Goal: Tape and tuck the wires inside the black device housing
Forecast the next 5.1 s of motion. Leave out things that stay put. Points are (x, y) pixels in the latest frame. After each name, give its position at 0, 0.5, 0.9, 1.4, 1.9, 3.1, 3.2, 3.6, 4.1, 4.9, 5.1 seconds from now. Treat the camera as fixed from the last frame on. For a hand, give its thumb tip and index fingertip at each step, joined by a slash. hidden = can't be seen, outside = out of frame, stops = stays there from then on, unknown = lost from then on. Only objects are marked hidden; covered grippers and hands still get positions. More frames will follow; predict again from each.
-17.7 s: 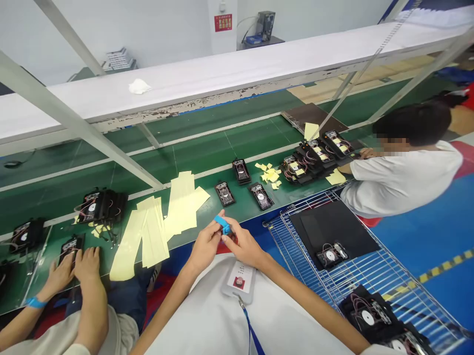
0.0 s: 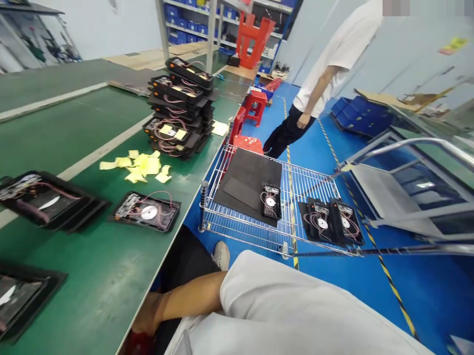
black device housing with white disc and wires: (147, 212) (147, 212) (147, 212) (143, 213) (142, 246) outside outside outside outside outside outside

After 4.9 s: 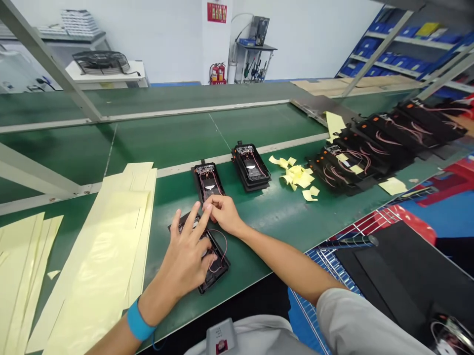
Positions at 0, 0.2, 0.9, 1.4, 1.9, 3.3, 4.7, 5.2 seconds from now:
left hand: (211, 250)/(204, 253) (211, 245)/(202, 250) (184, 260)/(194, 258) (177, 274)/(184, 261) (186, 264)/(195, 244) (193, 262)/(195, 242) (192, 259)/(198, 244) (190, 260)/(199, 241)
right hand: (199, 202)/(205, 211) (198, 203)/(205, 212) (207, 243)/(210, 248) (213, 245)/(222, 245) (213, 239)/(213, 229) (216, 241)/(223, 245) (214, 250)/(207, 258) (214, 251)/(216, 259)

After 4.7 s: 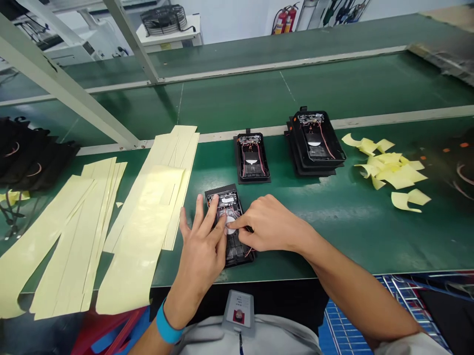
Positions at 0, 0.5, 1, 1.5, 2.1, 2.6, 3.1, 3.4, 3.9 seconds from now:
long yellow tape sheet: (144, 237) (144, 237) (144, 237) (144, 237) (129, 239) (130, 244) (132, 223) (126, 242) (127, 245)
left hand: (221, 229)/(229, 216) (219, 229)/(230, 213) (195, 246)/(205, 226) (163, 202)/(151, 186) (156, 203)/(152, 190) (155, 208)/(157, 194) (153, 195)/(147, 185) (152, 198)/(147, 183) (143, 194)/(143, 186)
right hand: (245, 228)/(236, 233) (245, 228)/(245, 237) (245, 226)/(231, 233) (239, 206)/(231, 208) (167, 199)/(170, 192) (159, 204)/(166, 195) (162, 199)/(168, 182) (167, 189)/(169, 183) (170, 195)/(166, 202)

